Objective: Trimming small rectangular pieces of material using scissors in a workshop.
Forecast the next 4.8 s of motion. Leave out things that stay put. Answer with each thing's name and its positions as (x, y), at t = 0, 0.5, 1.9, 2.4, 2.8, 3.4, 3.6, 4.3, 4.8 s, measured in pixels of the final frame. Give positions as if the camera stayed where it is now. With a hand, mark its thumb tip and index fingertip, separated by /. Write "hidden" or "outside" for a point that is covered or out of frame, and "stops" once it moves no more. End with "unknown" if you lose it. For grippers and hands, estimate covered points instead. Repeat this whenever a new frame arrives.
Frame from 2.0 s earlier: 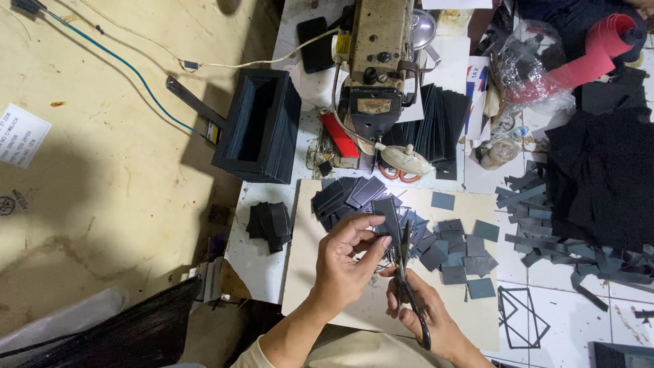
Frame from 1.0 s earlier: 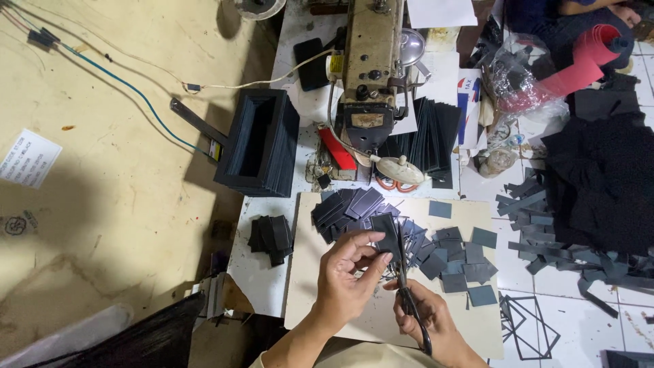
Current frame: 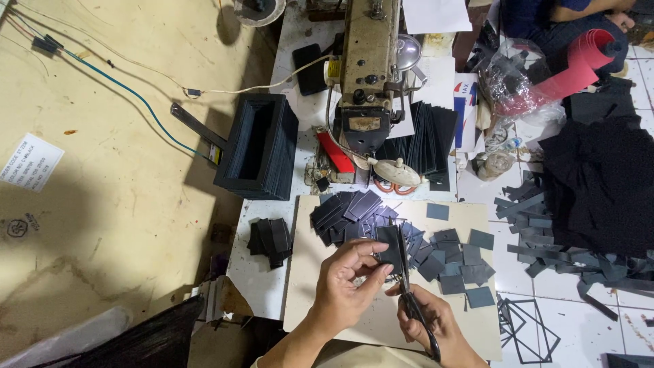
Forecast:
large black scissors: (407, 291) (406, 291) (440, 249) (398, 291) (400, 290) (400, 292) (402, 293) (405, 293) (408, 297)
small dark rectangular piece: (389, 247) (389, 250) (394, 255) (373, 232) (379, 236) (378, 236) (379, 236) (384, 243) (387, 246)
left hand: (389, 273)/(385, 249) (390, 275)/(386, 250) (393, 273)/(365, 231) (375, 255)/(368, 232) (380, 257)/(373, 235) (381, 258)/(374, 236) (382, 260)/(375, 236) (388, 268)/(383, 244) (390, 270)/(384, 246)
right hand: (402, 323)/(388, 295) (399, 321)/(390, 304) (405, 277)/(414, 260) (404, 325)/(379, 297) (396, 324)/(379, 293) (395, 325)/(383, 298) (396, 324)/(385, 302) (400, 327)/(386, 297) (398, 327)/(392, 306)

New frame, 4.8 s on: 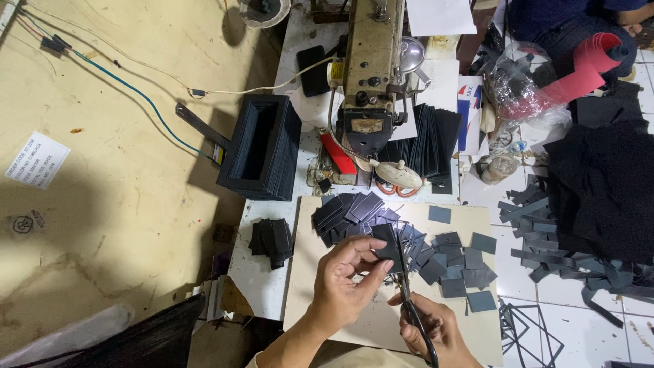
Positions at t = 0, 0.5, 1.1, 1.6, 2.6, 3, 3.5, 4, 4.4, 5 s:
large black scissors: (407, 296) (407, 294) (408, 292) (410, 294) (414, 288) (419, 281) (415, 282) (414, 283) (398, 292) (402, 292)
small dark rectangular piece: (386, 245) (389, 251) (392, 257) (396, 259) (393, 264) (280, 236) stops
small dark rectangular piece: hidden hidden hidden hidden hidden hidden hidden (322, 218) (371, 229) (381, 235)
left hand: (389, 269)/(382, 245) (389, 273)/(385, 251) (391, 280)/(389, 257) (394, 281)/(392, 258) (391, 283)/(391, 260) (277, 243)/(260, 220) (332, 211)/(326, 201) (335, 220)/(329, 213) (369, 245)/(365, 225) (382, 261)/(375, 231)
right hand: (396, 327)/(391, 306) (398, 327)/(390, 301) (405, 326)/(390, 296) (401, 321)/(394, 304) (404, 317)/(398, 298) (409, 310)/(404, 290) (405, 310)/(402, 293) (403, 310)/(400, 291) (399, 324)/(376, 294) (399, 327)/(382, 291)

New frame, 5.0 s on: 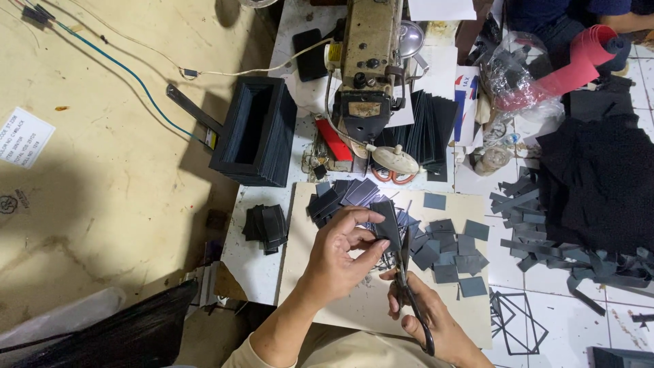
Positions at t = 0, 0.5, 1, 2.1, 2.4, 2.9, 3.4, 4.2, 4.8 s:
large black scissors: (403, 280) (402, 280) (404, 284) (410, 282) (409, 282) (410, 281) (412, 282) (436, 261) (422, 248)
small dark rectangular piece: (385, 222) (385, 223) (387, 227) (396, 239) (397, 241) (398, 249) (401, 257) (392, 259) (384, 237)
left hand: (385, 248)/(379, 218) (385, 246)/(378, 218) (388, 252)/(382, 223) (395, 265)/(392, 236) (395, 265)/(392, 236) (395, 273)/(396, 247) (396, 280)/(396, 252) (384, 275)/(389, 246) (381, 254)/(359, 219)
right hand: (400, 314)/(382, 279) (395, 312)/(384, 284) (394, 316)/(386, 288) (405, 315)/(390, 285) (400, 312)/(393, 293) (404, 311)/(391, 285) (405, 314)/(397, 296) (423, 293)/(416, 262) (399, 271)/(402, 248)

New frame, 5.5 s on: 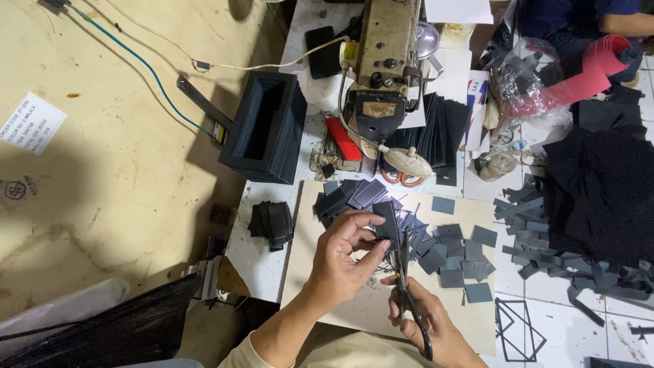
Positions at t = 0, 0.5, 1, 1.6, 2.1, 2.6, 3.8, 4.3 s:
large black scissors: (403, 284) (405, 282) (407, 285) (409, 286) (412, 284) (412, 284) (414, 285) (419, 285)
small dark rectangular piece: (386, 223) (391, 224) (393, 225) (396, 231) (399, 236) (398, 238) (405, 252) (412, 259)
left hand: (386, 248)/(382, 222) (390, 250)/(386, 224) (394, 251)/(388, 223) (396, 256)/(392, 230) (399, 262)/(395, 233) (397, 263)/(394, 234) (404, 278)/(403, 250) (408, 283)/(409, 256)
right hand: (397, 318)/(381, 284) (398, 314)/(384, 282) (398, 316)/(391, 294) (400, 314)/(391, 291) (403, 316)/(392, 285) (403, 317)/(395, 292) (404, 313)/(396, 294) (413, 317)/(401, 294)

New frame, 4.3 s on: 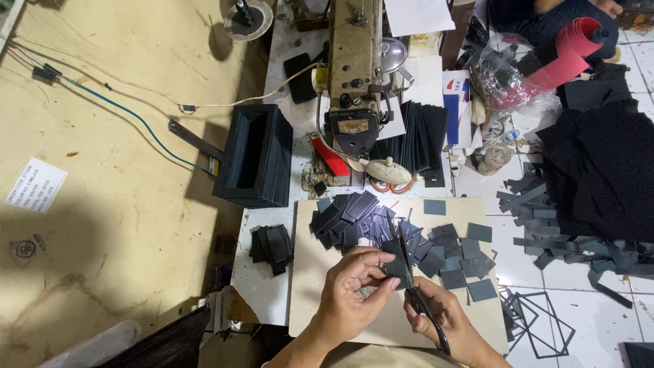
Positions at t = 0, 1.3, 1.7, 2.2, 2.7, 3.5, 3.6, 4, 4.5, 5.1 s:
large black scissors: (412, 287) (421, 280) (420, 279) (424, 279) (405, 284) (400, 286) (400, 286) (400, 284) (403, 287) (405, 287)
small dark rectangular piece: (395, 263) (268, 240) hidden hidden hidden hidden hidden hidden hidden hidden
small dark rectangular piece: hidden hidden hidden (327, 211) (360, 229) (375, 230) (374, 230) (373, 230) (373, 231) (380, 240)
left hand: (396, 287)/(391, 260) (276, 253)/(248, 229) (295, 239)/(288, 224) (331, 222)/(320, 216) (356, 239)/(358, 226) (379, 254)/(370, 229) (378, 255)/(369, 229) (378, 254)/(368, 229) (379, 254)/(369, 229) (385, 262)/(375, 237)
right hand: (408, 320)/(398, 299) (413, 308)/(408, 291) (413, 307)/(408, 288) (416, 307)/(411, 292) (406, 313)/(383, 289) (395, 321)/(380, 286) (395, 321)/(381, 285) (395, 315)/(381, 286) (395, 318)/(389, 297) (397, 315)/(389, 292)

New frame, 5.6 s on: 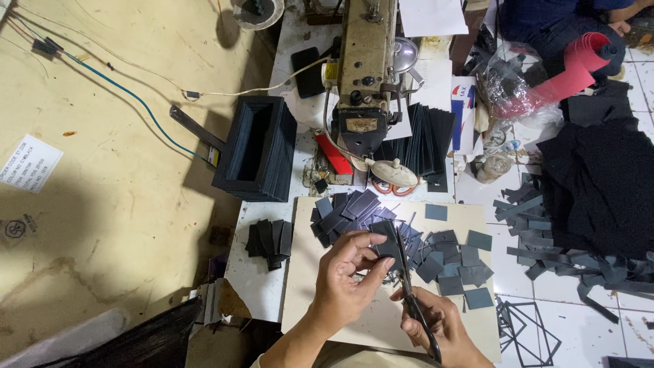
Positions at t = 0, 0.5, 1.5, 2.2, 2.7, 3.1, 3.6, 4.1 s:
large black scissors: (408, 290) (408, 290) (409, 291) (410, 288) (429, 264) (420, 260) (397, 290) (398, 291)
small dark rectangular piece: (386, 243) (388, 249) (393, 261) (396, 266) (384, 277) (380, 249) (372, 235) (374, 236)
left hand: (389, 266)/(382, 238) (390, 272)/(386, 247) (395, 282)/(391, 257) (395, 287)/(394, 261) (392, 280)/(383, 242) (379, 266)/(358, 232) (375, 259)/(368, 233) (378, 260)/(370, 234)
right hand: (398, 321)/(393, 303) (404, 319)/(392, 296) (401, 321)/(395, 305) (402, 318)/(399, 305) (407, 295)/(411, 267) (399, 285)/(402, 262) (392, 325)/(377, 291) (391, 324)/(377, 286)

